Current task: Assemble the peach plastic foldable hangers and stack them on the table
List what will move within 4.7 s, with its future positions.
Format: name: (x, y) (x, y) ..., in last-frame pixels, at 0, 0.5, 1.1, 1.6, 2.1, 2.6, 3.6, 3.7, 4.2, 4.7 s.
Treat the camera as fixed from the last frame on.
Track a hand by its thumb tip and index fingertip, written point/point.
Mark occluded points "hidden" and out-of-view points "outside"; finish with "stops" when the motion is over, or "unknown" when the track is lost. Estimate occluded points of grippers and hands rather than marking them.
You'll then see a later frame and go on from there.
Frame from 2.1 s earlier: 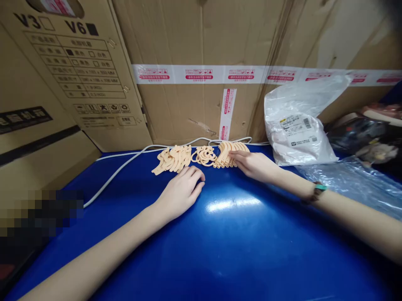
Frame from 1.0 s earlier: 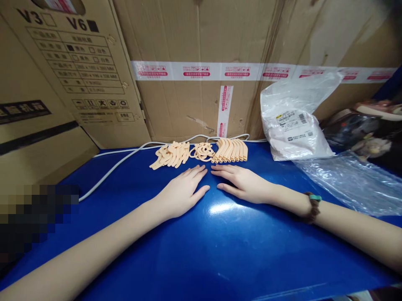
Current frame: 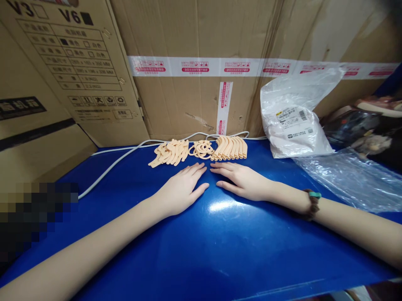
right hand: (217, 185)/(210, 171) (218, 185)/(210, 171) (218, 185)/(210, 172) (217, 185)/(210, 171) (217, 185)/(210, 172) (205, 157)/(207, 156) (202, 144)/(206, 149) (205, 144)/(208, 148) (219, 183)/(223, 185) (220, 188)/(219, 187)

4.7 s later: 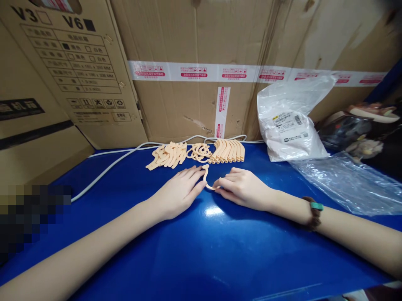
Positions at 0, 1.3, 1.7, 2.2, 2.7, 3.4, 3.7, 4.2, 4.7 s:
peach plastic hanger hook: (206, 181) (199, 179) (200, 174) (185, 167) (190, 169) (202, 202) (196, 203) (206, 189) (217, 194)
peach plastic hanger arm: (217, 150) (217, 151) (219, 150) (210, 183) (207, 190) (204, 200) (204, 200) (195, 196) (203, 189)
left hand: (204, 183)/(207, 173) (201, 175)/(205, 181) (202, 173)/(206, 179) (191, 159)/(194, 164) (197, 164)/(201, 171) (211, 185)/(209, 195) (212, 186)/(199, 204) (199, 174)/(199, 180) (212, 192)/(211, 180)
right hand: (217, 191)/(216, 190) (229, 160)/(221, 156) (229, 158)/(223, 157) (215, 215)/(202, 210) (213, 223)/(199, 220) (215, 189)/(206, 181) (213, 190)/(212, 186) (216, 191)/(215, 191) (217, 187)/(216, 187)

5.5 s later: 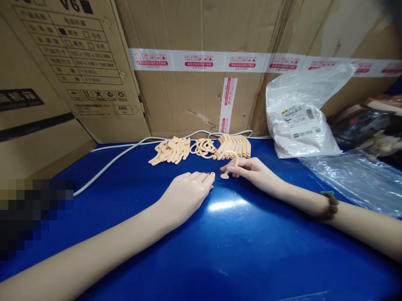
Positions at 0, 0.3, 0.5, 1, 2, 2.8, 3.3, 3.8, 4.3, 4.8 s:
peach plastic hanger hook: (234, 162) (231, 166) (230, 168) (231, 167) (227, 171) (227, 168) stops
peach plastic hanger arm: (204, 176) (195, 178) (196, 184) (198, 187) (202, 182) (200, 180) (203, 182) stops
left hand: (210, 187)/(212, 179) (211, 185)/(217, 180) (210, 185)/(218, 180) (209, 186)/(222, 185) (218, 184)/(215, 188) (214, 180)/(215, 182) stops
right hand: (226, 169)/(224, 176) (225, 174)/(221, 166) (226, 173)/(222, 155) (226, 173)/(219, 160) (228, 170)/(223, 168) stops

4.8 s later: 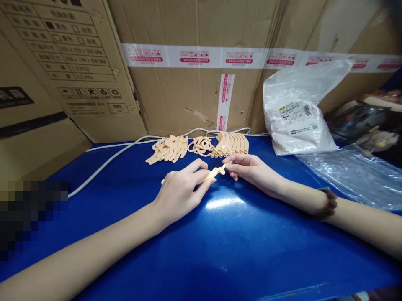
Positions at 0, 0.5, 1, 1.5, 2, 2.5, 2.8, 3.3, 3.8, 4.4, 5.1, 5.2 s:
peach plastic hanger arm: (201, 181) (201, 180) (199, 179) (200, 179) (198, 177) (197, 178) (195, 178) (193, 178) (192, 178) stops
left hand: (213, 178)/(211, 181) (214, 180)/(214, 178) (215, 183)/(216, 175) (217, 185)/(219, 177) (214, 182)/(215, 175) (215, 182)/(216, 175) (215, 182)/(214, 176) (217, 183)/(215, 176) (215, 182)/(213, 178) (214, 185)/(208, 188) (214, 187)/(212, 189) (214, 187)/(212, 189)
right hand: (226, 168)/(222, 165) (226, 167)/(221, 165) (226, 168)/(221, 167) (226, 170)/(221, 169) (226, 169)/(222, 169) (225, 171)/(221, 170) (227, 173)/(222, 170) (226, 173)/(222, 170) (225, 173)/(221, 172) (222, 175)/(223, 176) stops

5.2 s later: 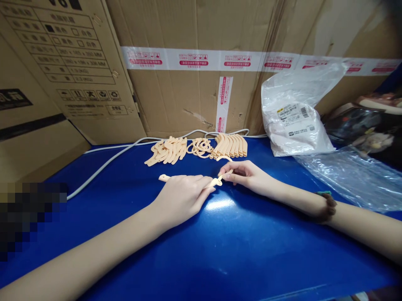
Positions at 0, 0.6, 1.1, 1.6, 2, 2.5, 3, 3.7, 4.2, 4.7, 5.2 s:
peach plastic hanger hook: (226, 170) (228, 169) (223, 168) (225, 171) (226, 172) (225, 172) (225, 170) (219, 162) (213, 162) (216, 168) (217, 179)
peach plastic hanger arm: (190, 183) (209, 190) (203, 194) (206, 194) (205, 194) (203, 196) (209, 192) (199, 183) (193, 179) (201, 179) (191, 179)
peach plastic hanger arm: (245, 145) (245, 145) (245, 145) (246, 145) (247, 146) (252, 132) (257, 133) (243, 146) (228, 168) (229, 167) (226, 174)
left hand: (213, 189)/(211, 191) (214, 181)/(204, 190) (207, 175)/(202, 190) (210, 177)/(205, 183) (226, 194)/(198, 197) (207, 175)/(203, 177) (221, 196)/(216, 189) (209, 180)/(208, 182) (206, 175)/(203, 178) (214, 183)/(216, 184) (214, 184)/(214, 186)
right hand: (221, 178)/(220, 181) (224, 175)/(225, 178) (236, 153)/(235, 154) (244, 148)/(247, 146) (243, 148)/(247, 145) (254, 136)/(259, 132) (240, 151)/(241, 146) (236, 151)/(231, 149) (225, 175)/(237, 178) (218, 177)/(224, 183) (223, 185)/(215, 179)

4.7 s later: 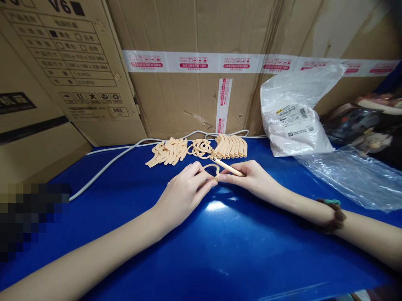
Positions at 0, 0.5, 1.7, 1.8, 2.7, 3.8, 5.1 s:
peach plastic hanger hook: (216, 169) (217, 180) (223, 169) (223, 169) (204, 159) (207, 165) (207, 163)
peach plastic hanger arm: (201, 180) (191, 180) (192, 176) (191, 177) (184, 202) (181, 203) (181, 203)
peach plastic hanger arm: (229, 168) (225, 175) (233, 157) (235, 156) (225, 174) (221, 183) (217, 186)
left hand: (214, 183)/(216, 185) (214, 184)/(214, 187) (212, 180)/(214, 181) (212, 180)/(213, 182) (209, 171)/(209, 177) (211, 176)/(216, 174) (210, 179)/(215, 175)
right hand: (218, 177)/(224, 183) (223, 186)/(215, 180) (227, 171)/(221, 167) (227, 170)/(222, 166) (222, 181)/(221, 186) (222, 186)/(217, 180) (221, 192)/(214, 183)

